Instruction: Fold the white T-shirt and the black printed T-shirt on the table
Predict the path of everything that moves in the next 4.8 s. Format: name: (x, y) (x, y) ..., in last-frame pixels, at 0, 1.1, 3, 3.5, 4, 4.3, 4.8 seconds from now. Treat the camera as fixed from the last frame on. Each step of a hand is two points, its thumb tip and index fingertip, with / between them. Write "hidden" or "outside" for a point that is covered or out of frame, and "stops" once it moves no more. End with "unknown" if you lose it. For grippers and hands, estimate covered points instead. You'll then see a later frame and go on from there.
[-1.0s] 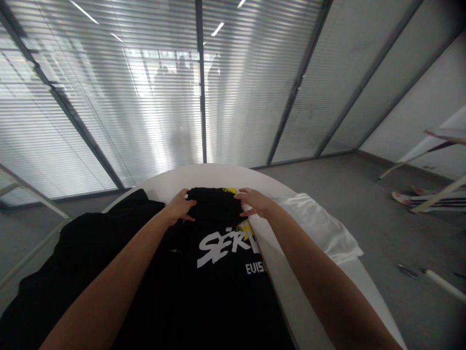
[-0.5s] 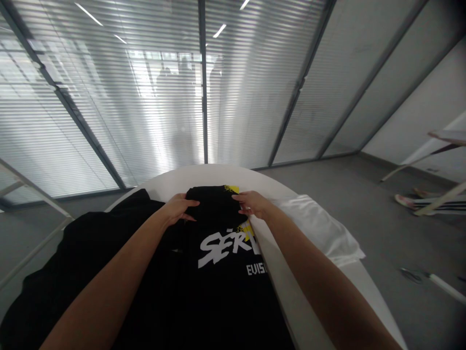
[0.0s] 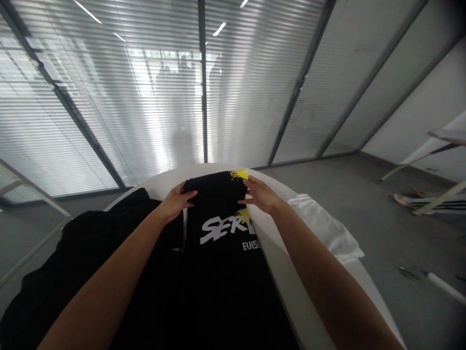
black printed T-shirt: (227, 248) (229, 267) (231, 270) (234, 273) (233, 265) (230, 252) (232, 233)
left hand: (199, 193)/(197, 185) (189, 222)/(199, 220) (196, 218)/(191, 226) (201, 227)/(196, 226) (200, 221)/(199, 211) (197, 212)/(194, 203) (202, 218)/(204, 204)
right hand: (242, 181)/(240, 180) (253, 213)/(244, 214) (246, 219)/(246, 216) (248, 218)/(250, 213) (254, 215)/(257, 207) (256, 211)/(259, 204) (279, 220)/(282, 212)

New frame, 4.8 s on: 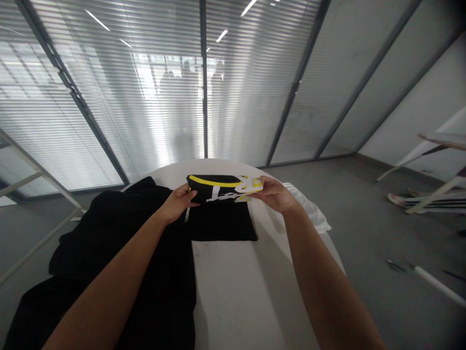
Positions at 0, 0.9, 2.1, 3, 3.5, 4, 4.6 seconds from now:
black printed T-shirt: (222, 204) (224, 227) (219, 225) (227, 225) (286, 188) (294, 211) (302, 216)
left hand: (198, 191)/(201, 184) (210, 208)/(208, 202) (215, 213)/(211, 200) (186, 201)/(187, 198) (182, 202)/(181, 199) (160, 222)/(164, 219) (142, 253)/(145, 245)
right hand: (258, 194)/(261, 188) (235, 214)/(241, 208) (225, 208)/(225, 198) (241, 208)/(240, 205) (308, 182)/(304, 185) (328, 214)/(331, 218) (222, 245)/(219, 232)

